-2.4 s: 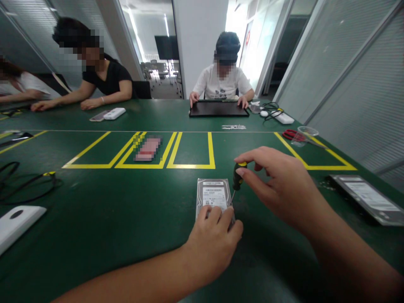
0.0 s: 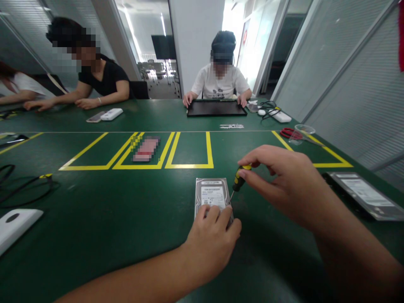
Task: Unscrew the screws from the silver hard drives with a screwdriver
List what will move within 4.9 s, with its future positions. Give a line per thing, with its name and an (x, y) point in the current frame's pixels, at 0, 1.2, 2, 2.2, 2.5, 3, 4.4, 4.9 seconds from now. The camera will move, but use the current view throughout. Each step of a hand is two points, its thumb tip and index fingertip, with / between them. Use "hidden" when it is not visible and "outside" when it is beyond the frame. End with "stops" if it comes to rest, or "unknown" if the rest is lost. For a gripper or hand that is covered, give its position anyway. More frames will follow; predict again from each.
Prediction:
right hand: (244, 171)/(242, 169) (240, 173)/(247, 172) (234, 173)/(246, 173) (239, 172)/(239, 167) (246, 167)/(236, 162) (250, 169)/(232, 165) (242, 170)/(234, 166) (237, 173)/(235, 169)

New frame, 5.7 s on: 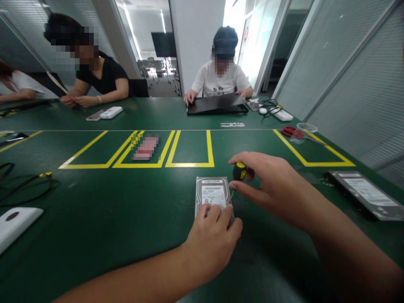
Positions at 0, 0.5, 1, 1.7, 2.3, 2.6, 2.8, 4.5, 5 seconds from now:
black and yellow screwdriver: (236, 179) (246, 165) hidden (257, 184) stops
right hand: (234, 181)/(231, 166) (244, 171)/(243, 151) (239, 173)/(236, 162) (270, 197)/(255, 194) (274, 197)/(257, 189) unknown

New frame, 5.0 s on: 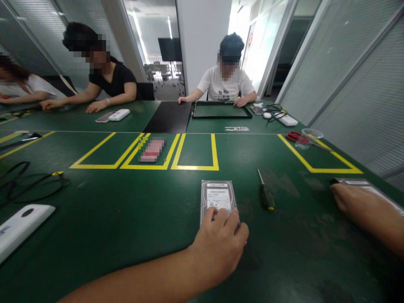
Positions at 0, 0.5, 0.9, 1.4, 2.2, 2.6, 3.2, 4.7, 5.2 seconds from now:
tiny metal screw: hidden hidden (271, 187) (233, 202) hidden hidden (241, 219) (240, 214) (205, 209)
left hand: (245, 240)/(243, 228) (245, 240)/(242, 227) (246, 240)/(243, 227) (243, 239)/(242, 228) (235, 225)/(242, 222) (237, 224)/(244, 225) (235, 219)/(240, 224) (234, 213)/(237, 218) (201, 206)/(202, 210)

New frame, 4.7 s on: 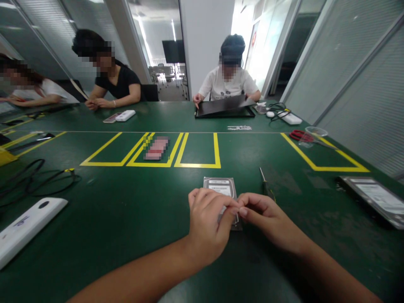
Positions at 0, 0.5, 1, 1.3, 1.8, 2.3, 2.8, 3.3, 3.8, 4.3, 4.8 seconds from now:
silver hard drive: (222, 200) (222, 200) (222, 200) (222, 200) (222, 200) (222, 200) (220, 201) (222, 198) (223, 195) (225, 192) (225, 193)
tiny metal screw: (240, 207) (207, 202) hidden hidden hidden hidden hidden hidden hidden hidden (211, 214)
left hand: (234, 205)/(237, 211) (202, 200)/(204, 204) (202, 220)/(203, 223) (203, 224)/(203, 225) (205, 226)/(203, 227) (204, 227)/(205, 228) (205, 229)/(205, 230) (206, 225)/(204, 228) (207, 215)/(206, 220) (210, 216)/(209, 219) (211, 217)/(210, 218)
right hand: (238, 209)/(239, 215) (232, 217)/(227, 208) (222, 230)/(216, 214) (222, 229)/(215, 214) (221, 230)/(215, 214) (218, 229)/(212, 212) (218, 228)/(212, 211) (221, 225)/(213, 208) (222, 221)/(215, 204) (225, 216)/(216, 201) (248, 193)/(249, 189)

